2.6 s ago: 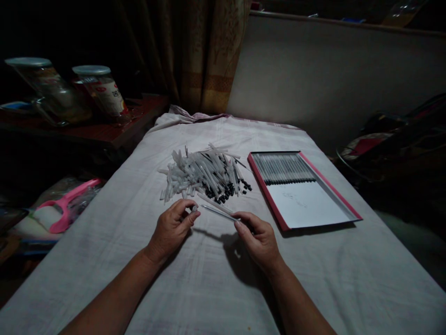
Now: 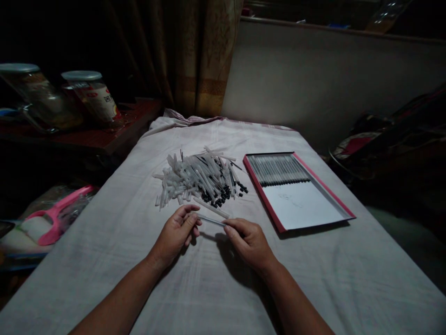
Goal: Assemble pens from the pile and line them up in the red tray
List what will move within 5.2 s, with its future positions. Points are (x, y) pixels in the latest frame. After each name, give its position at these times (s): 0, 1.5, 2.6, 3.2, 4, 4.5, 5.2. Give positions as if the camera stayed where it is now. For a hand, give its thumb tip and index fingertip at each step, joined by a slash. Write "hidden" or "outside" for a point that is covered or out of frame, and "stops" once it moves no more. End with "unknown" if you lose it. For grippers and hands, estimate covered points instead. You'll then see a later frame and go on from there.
translucent pen: (213, 221) (261, 168) hidden hidden hidden hidden hidden
translucent pen barrel: (211, 207) (211, 207) (196, 215) (193, 212) stops
left hand: (200, 212)/(197, 209) (190, 208)/(191, 204) (193, 221)/(197, 215) (192, 218)/(197, 211) stops
right hand: (229, 226)/(220, 225) (260, 171)/(257, 170) (224, 206)/(220, 209) (221, 187)/(222, 189) (256, 190)/(253, 193) stops

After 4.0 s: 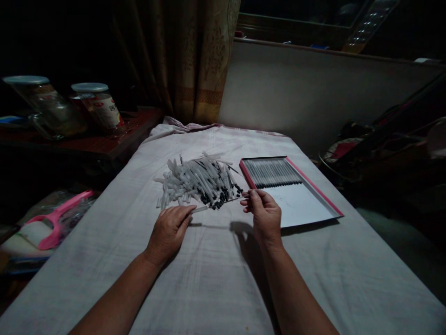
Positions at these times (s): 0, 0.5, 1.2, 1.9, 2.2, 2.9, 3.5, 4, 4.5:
translucent pen barrel: (193, 211) (193, 212) (192, 211) (194, 213) (194, 213) (201, 217) (203, 219) stops
thin ink refill: (232, 200) (231, 200) (229, 201) (211, 209) hidden hidden hidden hidden hidden
black pen end plug: hidden hidden hidden hidden (218, 206) (215, 216) (217, 220) stops
left hand: (191, 216)/(197, 208) (191, 217)/(197, 208) (190, 217)/(196, 208) (192, 217)/(195, 211) (192, 218)/(195, 212) (196, 222)/(200, 216) (198, 224)/(202, 218) stops
right hand: (251, 190)/(249, 193) (251, 190)/(248, 193) (249, 191)/(247, 194) (214, 211)/(213, 207) (219, 210)/(216, 208) (218, 217)/(212, 217) (219, 220)/(216, 221) stops

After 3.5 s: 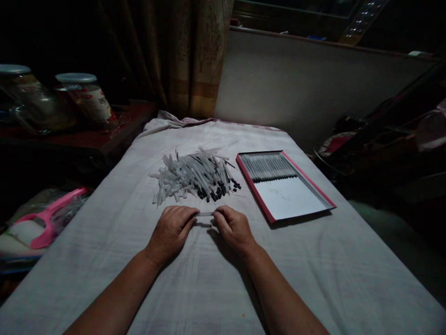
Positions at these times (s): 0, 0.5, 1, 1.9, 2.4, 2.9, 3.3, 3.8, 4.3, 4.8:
translucent pen barrel: (200, 214) (200, 214) (200, 215) (206, 220) (214, 213) (207, 218) (210, 223) (209, 220) (268, 168) (258, 165)
clear pen cap: hidden hidden hidden hidden (177, 211) (186, 216) (199, 223) (198, 218) hidden hidden
left hand: (195, 219)/(199, 213) (195, 218)/(199, 213) (196, 219)/(199, 214) (199, 225)/(202, 217) (176, 214)/(178, 211) (185, 218)/(186, 215) (195, 224)/(199, 223) (194, 219)/(198, 213) (193, 209)/(193, 205) (191, 210)/(193, 207)
right hand: (215, 214)/(212, 215) (216, 216)/(212, 216) (216, 217)/(212, 217) (221, 221)/(217, 223) (229, 215)/(226, 219) (226, 219)/(221, 222) (222, 226)/(216, 228) (223, 224)/(216, 225) (269, 165)/(268, 166) (259, 167)/(257, 168)

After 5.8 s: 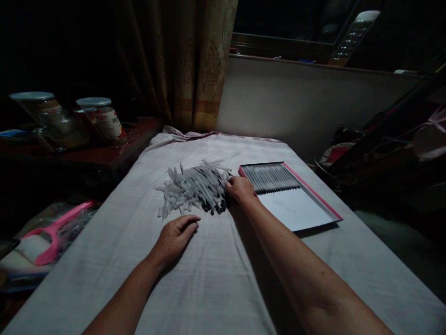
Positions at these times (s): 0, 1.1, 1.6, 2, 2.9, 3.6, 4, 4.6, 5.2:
translucent pen barrel: hidden (199, 216) (198, 215) (199, 218) (200, 218) (200, 216) (199, 216) (210, 226) (212, 228)
thin ink refill: hidden (229, 182) (244, 195) (237, 204) (235, 205) (215, 210) hidden hidden hidden
black pen end plug: hidden hidden hidden hidden hidden hidden (214, 212) (229, 224) (227, 227)
left hand: (196, 224)/(199, 221) (194, 222)/(197, 216) (192, 222)/(195, 216) (194, 224)/(196, 218) (194, 225)/(196, 219) (192, 223)/(196, 217) (192, 222)/(195, 217) (200, 232)/(204, 225) (203, 233)/(207, 228)
right hand: (227, 182)/(229, 185) (229, 184)/(231, 184) (259, 183)/(257, 184) (262, 193)/(261, 194) (259, 194)/(257, 194) (217, 216)/(212, 211) (215, 215)/(213, 214) (229, 223)/(227, 222) (230, 225)/(224, 228)

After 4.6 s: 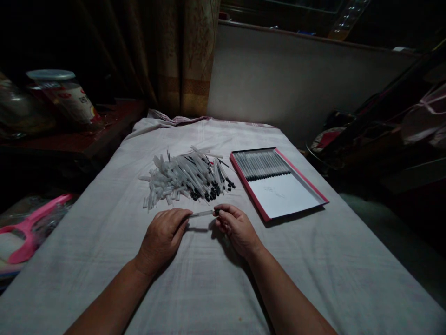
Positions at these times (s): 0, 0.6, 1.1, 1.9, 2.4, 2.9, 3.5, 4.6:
translucent pen barrel: (197, 215) (199, 217) (200, 218) (200, 218) (200, 218) (200, 218) (202, 219) (210, 206)
left hand: (187, 221)/(191, 215) (190, 223)/(194, 217) (190, 224)/(194, 218) (190, 223)/(193, 218) (190, 223)/(194, 218) (191, 223)/(194, 218) (192, 225)/(194, 219) (162, 201)/(170, 197)
right hand: (216, 212)/(215, 210) (218, 213)/(212, 216) (218, 215)/(215, 224) (219, 217)/(216, 215) (219, 218)/(216, 215) (218, 219)/(215, 215) (218, 217)/(217, 224) (228, 206)/(226, 210)

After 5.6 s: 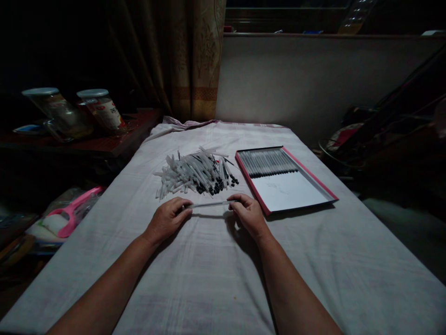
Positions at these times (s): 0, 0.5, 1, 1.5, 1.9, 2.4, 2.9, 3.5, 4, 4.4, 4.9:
translucent pen barrel: (211, 204) (207, 210) (238, 168) (260, 163) (257, 163) hidden hidden hidden hidden hidden hidden
translucent pen barrel: hidden hidden hidden hidden hidden (225, 169) (227, 172) (200, 202) (195, 200) stops
left hand: (190, 209)/(192, 206) (194, 212)/(195, 212) (190, 203)/(190, 191) (190, 200)/(191, 194) (190, 200)/(192, 196) (190, 201)/(193, 196) (189, 202)/(192, 195) (194, 208)/(197, 204) (190, 205)/(196, 199) stops
right hand: (232, 203)/(227, 201) (219, 212)/(214, 215) (249, 175)/(245, 174) (261, 162)/(261, 163) (259, 163)/(259, 165) (230, 172)/(231, 172) (236, 173)/(234, 173) (209, 200)/(207, 196) (223, 194)/(220, 190) (227, 181)/(229, 183) (225, 182)/(231, 178)

